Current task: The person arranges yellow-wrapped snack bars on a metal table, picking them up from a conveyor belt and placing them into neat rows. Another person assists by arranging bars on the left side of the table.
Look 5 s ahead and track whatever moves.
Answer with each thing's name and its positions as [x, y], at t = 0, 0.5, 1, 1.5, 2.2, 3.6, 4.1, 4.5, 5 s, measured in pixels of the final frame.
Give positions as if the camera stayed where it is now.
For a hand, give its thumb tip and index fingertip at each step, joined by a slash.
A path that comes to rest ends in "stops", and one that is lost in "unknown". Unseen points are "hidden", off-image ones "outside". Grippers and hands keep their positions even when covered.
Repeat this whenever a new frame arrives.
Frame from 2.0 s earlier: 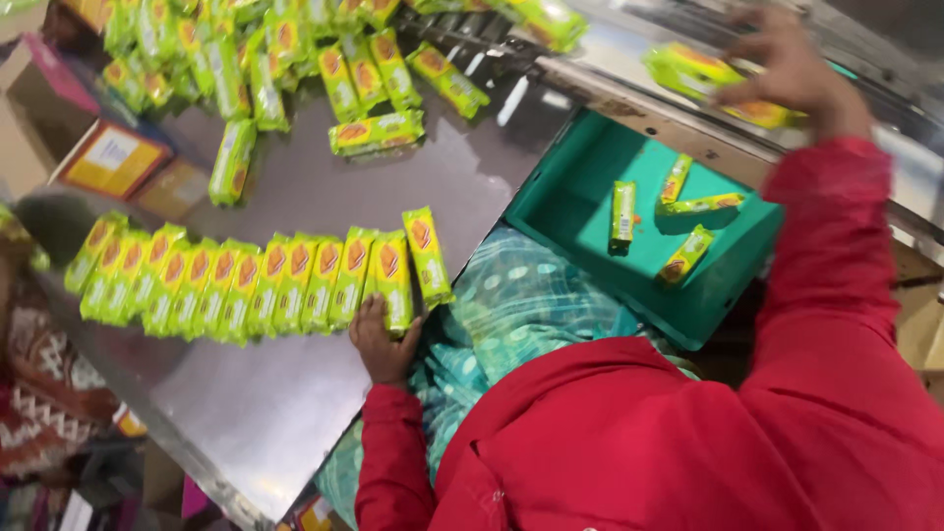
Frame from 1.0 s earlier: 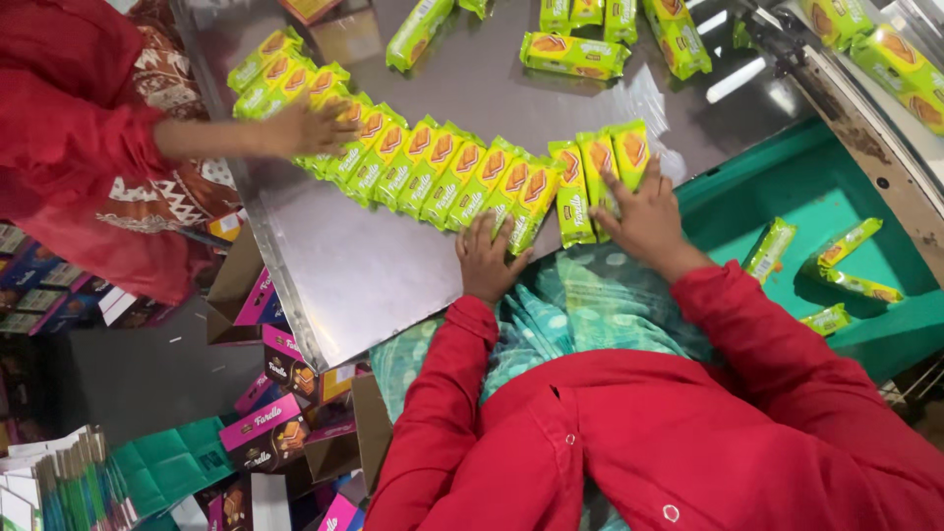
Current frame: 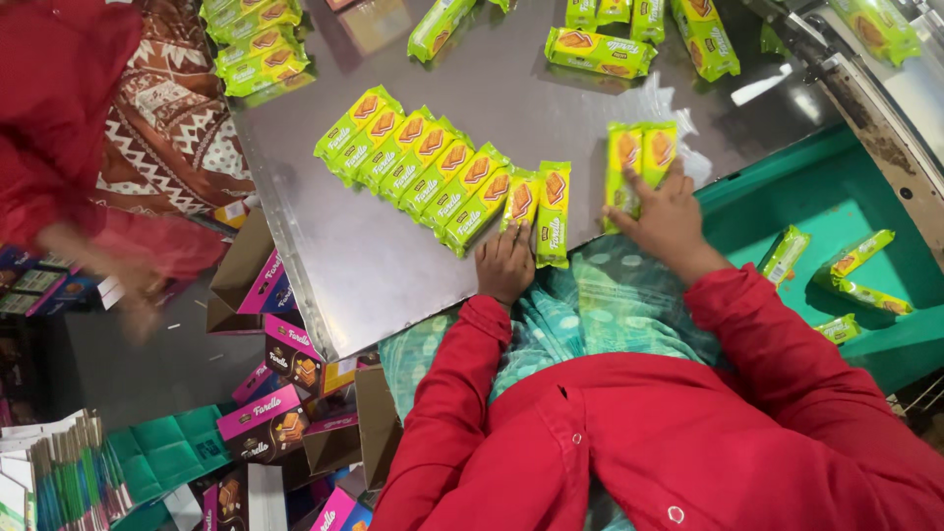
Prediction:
pair of yellow-green snack bars: [640, 165] [616, 177] [554, 207] [539, 204] [539, 204] [539, 204] [504, 193] [451, 195] [451, 195]
yellow-green snack bar: [553, 214] [553, 214] [513, 195] [487, 201] stops
yellow-green snack bar: [519, 204] [523, 199] [462, 193] stops
pair of yellow-green snack bars: hidden hidden hidden hidden [732, 154] [646, 162] [562, 194] [518, 199] [515, 199]
left hand: [522, 243]/[523, 218] [523, 240]/[523, 212] [539, 253]/[512, 208] [519, 245]/[510, 219] [516, 244]/[508, 216] [534, 246]/[526, 219] [543, 250]/[502, 206] [531, 249]/[516, 215] [529, 240]/[512, 214]
right hand: [602, 216]/[622, 170] [591, 224]/[604, 171] [537, 290]/[549, 229] [841, 153]/[921, 118] [750, 192]/[753, 159] [618, 202]/[633, 160] [530, 256]/[543, 208] [605, 205]/[624, 158] outside

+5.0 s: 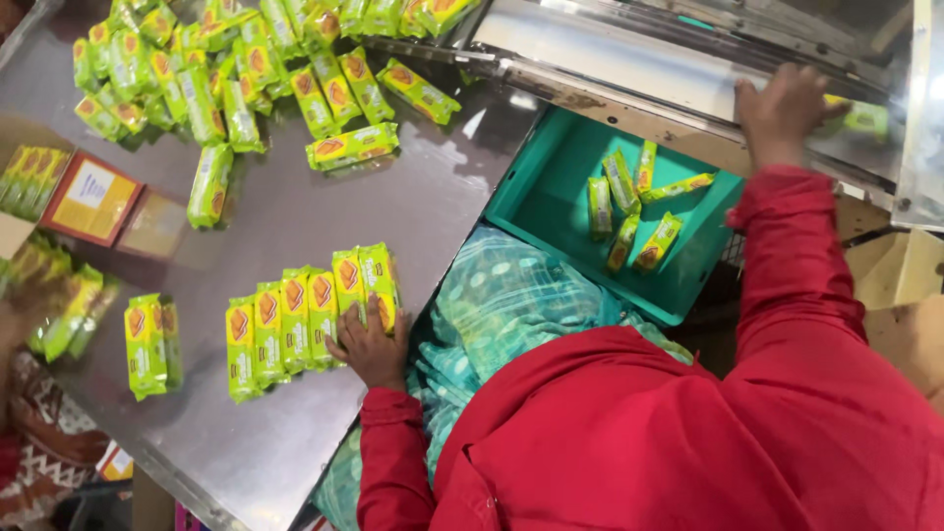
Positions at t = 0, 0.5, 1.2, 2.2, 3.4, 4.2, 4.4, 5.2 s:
pair of yellow-green snack bars: [364, 288] [364, 288] [360, 286] [327, 286] [288, 294] [176, 326] stops
yellow-green snack bar: [848, 118] [563, 91] [391, 272] [346, 259] [352, 285] [222, 289] stops
three yellow-green snack bars: [338, 91] [338, 91] [338, 91] [325, 88] [398, 207] [328, 272] [329, 273] [269, 292]
left hand: [399, 312]/[371, 300] [400, 309]/[370, 293] [424, 317]/[383, 294] [413, 308]/[385, 288] [412, 297]/[373, 284] [398, 298]/[352, 282] [407, 299]/[360, 281] [387, 309]/[368, 298]
right hand: [738, 78]/[778, 74] [525, 142]/[544, 155] [438, 333]/[397, 284] [335, 155]/[321, 113] [424, 246]/[408, 229] [385, 282]/[372, 235] [396, 293]/[387, 236] [424, 137]/[415, 108]

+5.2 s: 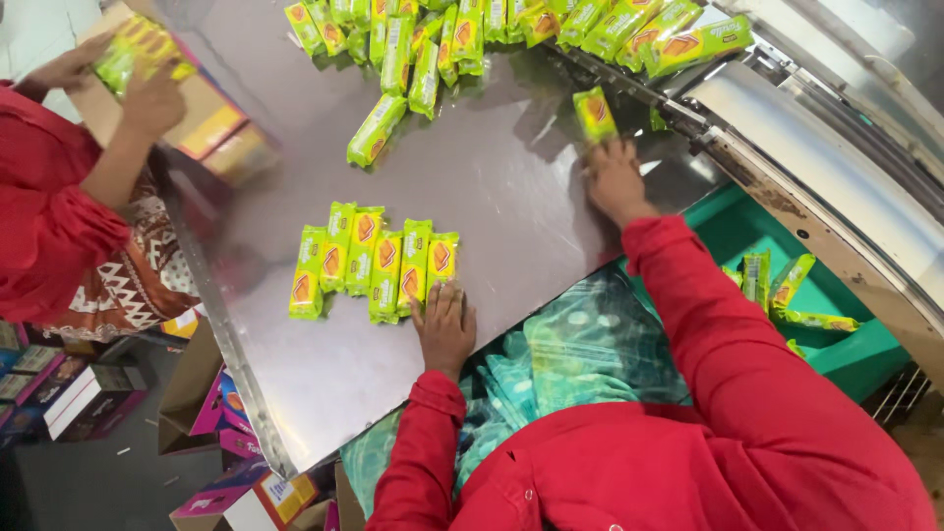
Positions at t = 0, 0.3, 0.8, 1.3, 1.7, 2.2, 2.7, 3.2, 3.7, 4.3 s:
yellow-green snack bar: [597, 121] [470, 269] [463, 273] [463, 273] [462, 281] [489, 284] stops
pair of yellow-green snack bars: hidden hidden hidden [536, 151] [495, 285] [545, 294] stops
pair of yellow-green snack bars: hidden hidden hidden hidden hidden [915, 217] [785, 130] [767, 112] [488, 267] [384, 284]
pair of yellow-green snack bars: hidden hidden hidden hidden hidden hidden hidden hidden outside [810, 157]
left hand: [471, 309]/[459, 290] [507, 339]/[488, 292] [498, 329]/[478, 305] [497, 323]/[478, 301] [518, 345]/[509, 297] [488, 329]/[480, 298] [485, 324]/[474, 294] [485, 324]/[474, 293] [497, 351]/[489, 305] [493, 342]/[485, 303]
right hand: [580, 166]/[585, 136] [504, 288]/[498, 249] [588, 56]/outside [528, 229]/[519, 171] [503, 340]/[497, 281] [548, 273]/[531, 240] [768, 163]/[809, 117] [738, 153]/[766, 112] [493, 302]/[485, 268] [789, 184]/[835, 159]

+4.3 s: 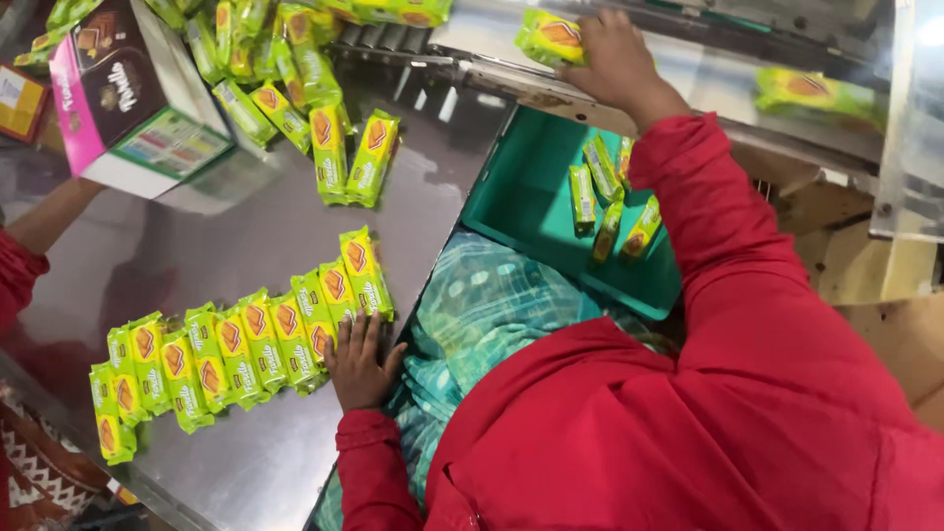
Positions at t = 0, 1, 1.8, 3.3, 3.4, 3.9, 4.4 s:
pair of yellow-green snack bars: [558, 41] [360, 279] [311, 314] stops
pair of yellow-green snack bars: hidden hidden [595, 41] [370, 287] stops
pair of yellow-green snack bars: hidden hidden hidden [508, 18] outside [516, 36] [403, 251]
left hand: [403, 343]/[374, 313] [402, 332]/[358, 312] [385, 340]/[357, 319] [404, 339]/[375, 309] [401, 338]/[373, 309] [406, 343]/[374, 312] [322, 372]/[263, 378]
right hand: [560, 72]/[583, 32] [394, 338]/[364, 295] [593, 59]/[615, 10] [428, 130]/[419, 80] [432, 25]/outside [519, 85]/[520, 36] [416, 314]/[392, 267]

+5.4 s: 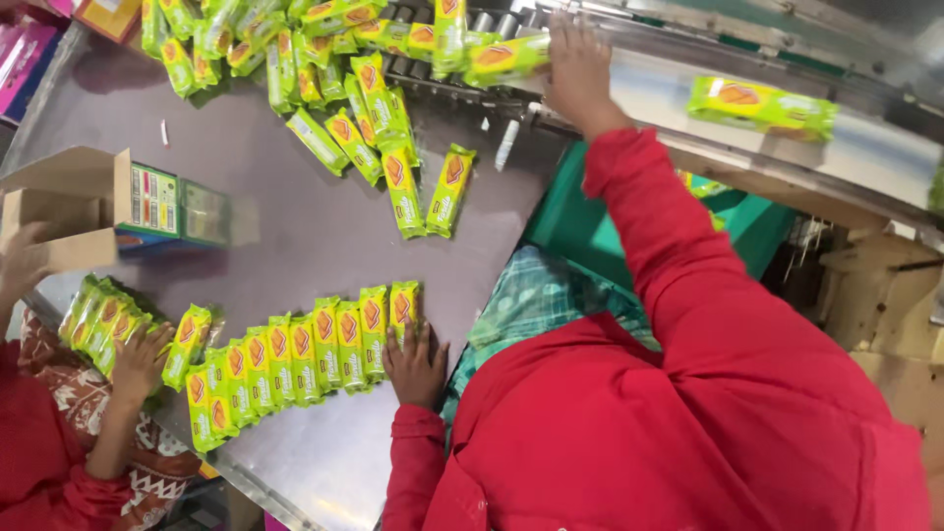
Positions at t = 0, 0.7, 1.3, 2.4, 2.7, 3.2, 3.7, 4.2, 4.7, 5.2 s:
pair of yellow-green snack bars: [389, 324] [389, 324] [401, 325] [363, 340] [363, 340] [363, 340] [363, 340] hidden hidden hidden
pair of yellow-green snack bars: [516, 56] [467, 103] [435, 297] [444, 315] [404, 321] [366, 339] [366, 339] [366, 339] [366, 339] hidden
pair of yellow-green snack bars: hidden hidden [720, 96] [459, 272] [441, 303] [428, 301] [412, 307] [363, 341] stops
pair of yellow-green snack bars: hidden hidden hidden hidden hidden [584, 75] [495, 197] [435, 303] [407, 313] [370, 335]
pair of yellow-green snack bars: hidden hidden hidden hidden hidden hidden [781, 108] [577, 56] [610, 73] [435, 294]
left hand: [429, 338]/[411, 313] [447, 350]/[420, 328] [450, 345]/[420, 320] [467, 348]/[429, 318] [461, 341]/[418, 314] [474, 340]/[454, 313] [457, 341]/[428, 310] [471, 338]/[444, 308] [468, 330]/[454, 303] [476, 326]/[435, 297]
right hand: [539, 72]/[550, 5] [520, 147]/[532, 103] [517, 190]/[513, 158] [473, 303]/[435, 268] [471, 267]/[462, 251] [593, 103]/[620, 78] [500, 241]/[502, 196] [541, 78]/[549, 32] [630, 120]/[636, 77] [470, 298]/[450, 269]

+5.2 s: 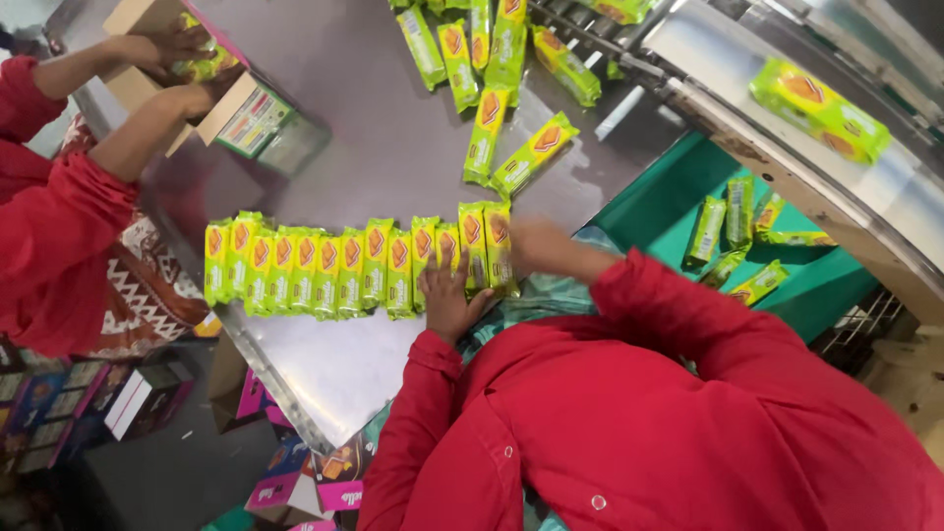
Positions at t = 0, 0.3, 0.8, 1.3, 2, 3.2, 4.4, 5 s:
pair of yellow-green snack bars: [435, 258] [404, 260] [404, 260] [404, 260] hidden hidden hidden hidden
pair of yellow-green snack bars: [485, 243] [480, 238] [450, 238] [436, 250] [436, 250] [436, 250] [436, 250] hidden
pair of yellow-green snack bars: [509, 146] [515, 138] [534, 222] [510, 248] [475, 243] [468, 246] hidden hidden
yellow-green snack bar: [507, 41] [507, 41] [507, 41] [558, 96] [622, 165] [686, 220] stops
pair of yellow-green snack bars: hidden hidden hidden hidden hidden [735, 107] [499, 236] [493, 239]
pair of yellow-green snack bars: hidden hidden hidden hidden hidden hidden [817, 108] [775, 117]
left hand: [506, 289]/[478, 246] [510, 299]/[499, 269] [521, 304]/[499, 253] [542, 303]/[536, 261] [515, 290]/[498, 260] [500, 292]/[485, 262] [518, 292]/[495, 252] [516, 304]/[510, 267]
right hand: [510, 261]/[500, 225] [466, 196]/[460, 146] [516, 282]/[503, 246] [433, 162]/[424, 92] [591, 188]/[589, 152] [741, 168]/[764, 125] [521, 279]/[506, 244] [770, 157]/[799, 113]

